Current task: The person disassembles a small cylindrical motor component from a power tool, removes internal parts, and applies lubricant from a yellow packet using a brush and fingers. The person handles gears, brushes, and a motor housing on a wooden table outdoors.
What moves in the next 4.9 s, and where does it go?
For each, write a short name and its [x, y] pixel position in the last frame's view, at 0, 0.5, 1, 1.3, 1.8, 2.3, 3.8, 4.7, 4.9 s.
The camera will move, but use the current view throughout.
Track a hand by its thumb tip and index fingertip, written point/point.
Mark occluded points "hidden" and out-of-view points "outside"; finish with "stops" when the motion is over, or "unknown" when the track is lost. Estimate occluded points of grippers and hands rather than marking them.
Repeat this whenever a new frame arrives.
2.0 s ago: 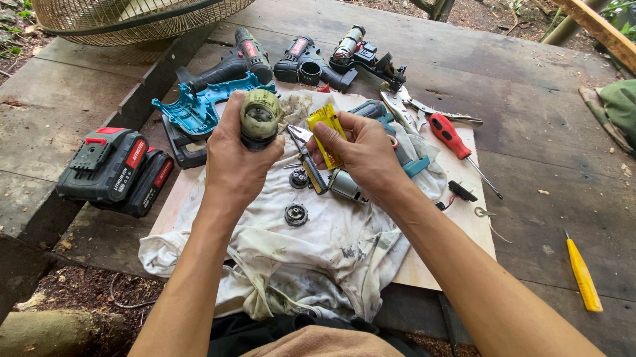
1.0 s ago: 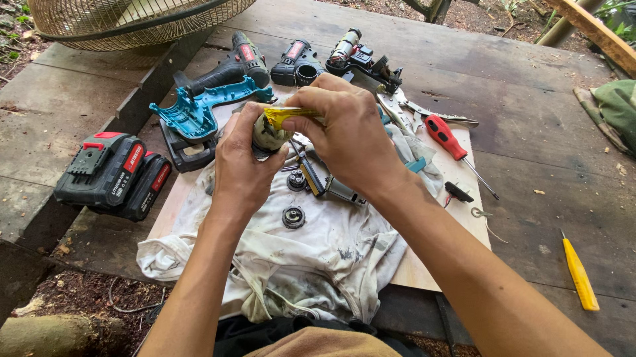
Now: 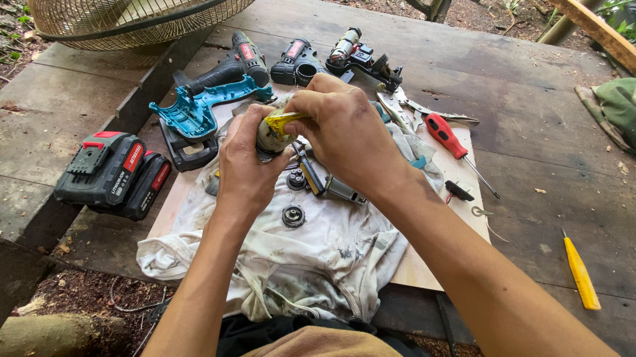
cylindrical gearbox housing: [272, 137] [274, 136] [278, 135] [279, 133] [276, 133] [261, 127] [256, 121] [255, 130] [254, 128]
yellow lubricant packet: [283, 121] [288, 112] [297, 111] [299, 111] [300, 114] [326, 145] [310, 198] stops
left hand: [291, 151]/[273, 114] [294, 148]/[270, 111] [296, 152]/[276, 111] [295, 153]/[277, 112] [294, 152]/[274, 112] [284, 149]/[257, 110] [262, 145]/[253, 104] [262, 154]/[256, 113] [262, 153]/[257, 113]
right hand: [287, 126]/[291, 112] [288, 117]/[294, 103] [299, 116]/[295, 102] [301, 115]/[297, 100] [306, 116]/[300, 103] [325, 139]/[332, 130] [264, 227]/[260, 179] [247, 230]/[257, 200] [261, 226]/[257, 219]

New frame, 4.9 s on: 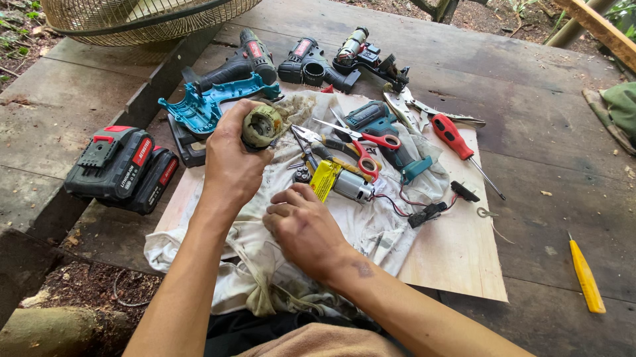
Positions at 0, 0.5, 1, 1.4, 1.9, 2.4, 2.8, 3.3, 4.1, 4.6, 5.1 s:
cylindrical gearbox housing: [261, 127] [261, 126] [262, 123] [263, 125] [271, 126] [275, 128] [272, 128] stops
left hand: [269, 152]/[265, 111] [267, 150]/[262, 112] [270, 147]/[263, 106] [270, 148]/[264, 110] [269, 140]/[273, 109] [274, 144]/[279, 109] [282, 145]/[276, 110] [285, 144]/[279, 107] stops
right hand: [267, 224]/[262, 217] [299, 170]/[308, 180] [324, 133]/[300, 167] [342, 113]/[301, 135] [316, 141]/[288, 112] [304, 134]/[275, 120] [302, 139]/[275, 123] [311, 131]/[281, 118] [291, 143]/[273, 136] [292, 138]/[267, 120] [287, 147]/[260, 126]

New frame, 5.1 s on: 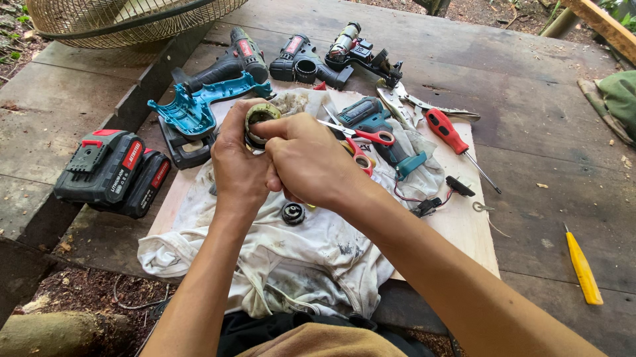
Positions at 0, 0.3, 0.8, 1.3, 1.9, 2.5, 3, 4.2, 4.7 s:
cylindrical gearbox housing: [260, 124] [259, 127] [262, 126] [262, 124] [271, 129] [278, 130] [280, 132] [282, 137] [277, 137]
left hand: [280, 143]/[264, 105] [280, 137]/[264, 106] [277, 134]/[264, 108] [274, 136]/[250, 107] [262, 144]/[271, 108] [274, 154]/[282, 107] [281, 149]/[287, 108] [279, 155]/[288, 113] [282, 154]/[281, 117]
right hand: [276, 146]/[249, 126] [275, 139]/[245, 122] [278, 143]/[253, 129] [305, 122]/[279, 112] [307, 141]/[283, 129] [313, 133]/[287, 126] [313, 140]/[288, 135] [322, 142]/[289, 132] [316, 138]/[290, 130]

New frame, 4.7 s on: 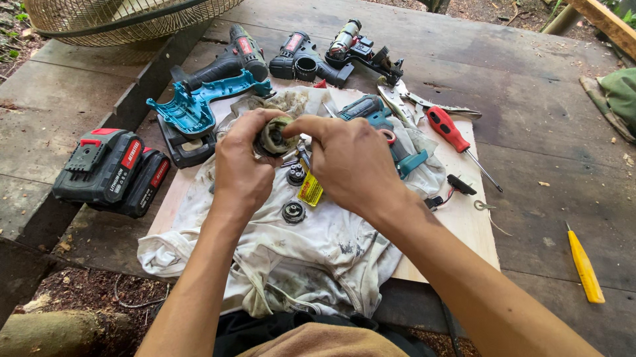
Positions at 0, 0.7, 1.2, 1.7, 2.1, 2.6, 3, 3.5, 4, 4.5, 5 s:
cylindrical gearbox housing: [276, 136] [274, 132] [275, 133] [278, 135] [281, 134] [280, 145] [276, 143] [271, 141] [264, 87] [261, 71] [266, 59]
left hand: [282, 153]/[280, 116] [282, 148]/[280, 111] [283, 148]/[281, 112] [279, 150]/[287, 104] [282, 155]/[290, 102] [284, 159]/[288, 125] [276, 164]/[283, 123] [287, 150]/[264, 125] [273, 113]/[265, 74] [270, 99]/[267, 47] [278, 84]/[277, 44]
right hand: [316, 137]/[290, 129] [303, 152]/[283, 141] [303, 152]/[281, 144] [310, 134]/[288, 129] [313, 150]/[289, 139] [312, 150]/[288, 149] [301, 149]/[284, 139] [277, 153]/[271, 142] [288, 106]/[268, 77] [302, 82]/[268, 59] [287, 72]/[265, 58]

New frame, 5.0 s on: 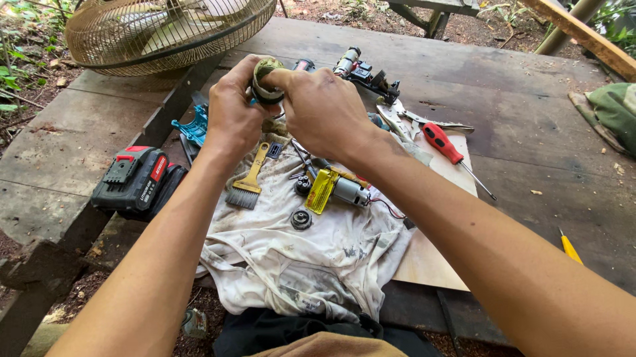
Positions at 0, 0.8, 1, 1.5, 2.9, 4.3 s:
cylindrical gearbox housing: [266, 80] [267, 76] [267, 80] [269, 78] [259, 85] [264, 107]
left hand: [278, 103]/[276, 67] [266, 103]/[272, 64] [272, 108]/[268, 62] [273, 105]/[268, 62] [266, 102]/[267, 67] [274, 124]/[267, 94]
right hand: [286, 93]/[265, 80] [305, 83]/[276, 68] [307, 85]/[278, 73] [305, 83]/[279, 80] [306, 90]/[276, 72] [294, 107]/[274, 90]

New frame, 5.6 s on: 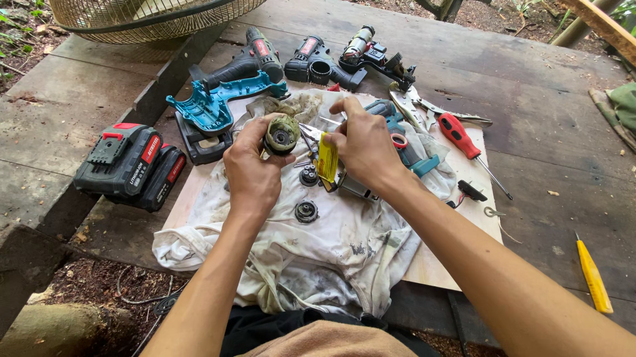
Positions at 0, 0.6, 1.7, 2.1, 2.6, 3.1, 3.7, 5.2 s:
cylindrical gearbox housing: [281, 135] [276, 134] [267, 135] stops
yellow lubricant packet: [327, 159] [341, 158] hidden hidden hidden hidden hidden hidden
left hand: [290, 156]/[280, 116] [282, 150]/[277, 114] [285, 146]/[263, 114] stops
right hand: [327, 135]/[335, 113] [344, 130]/[335, 104] [309, 190]/[313, 156] [311, 194]/[310, 154] [312, 190]/[312, 161] [312, 191]/[304, 160] [310, 184]/[313, 165] [312, 193]/[310, 163]

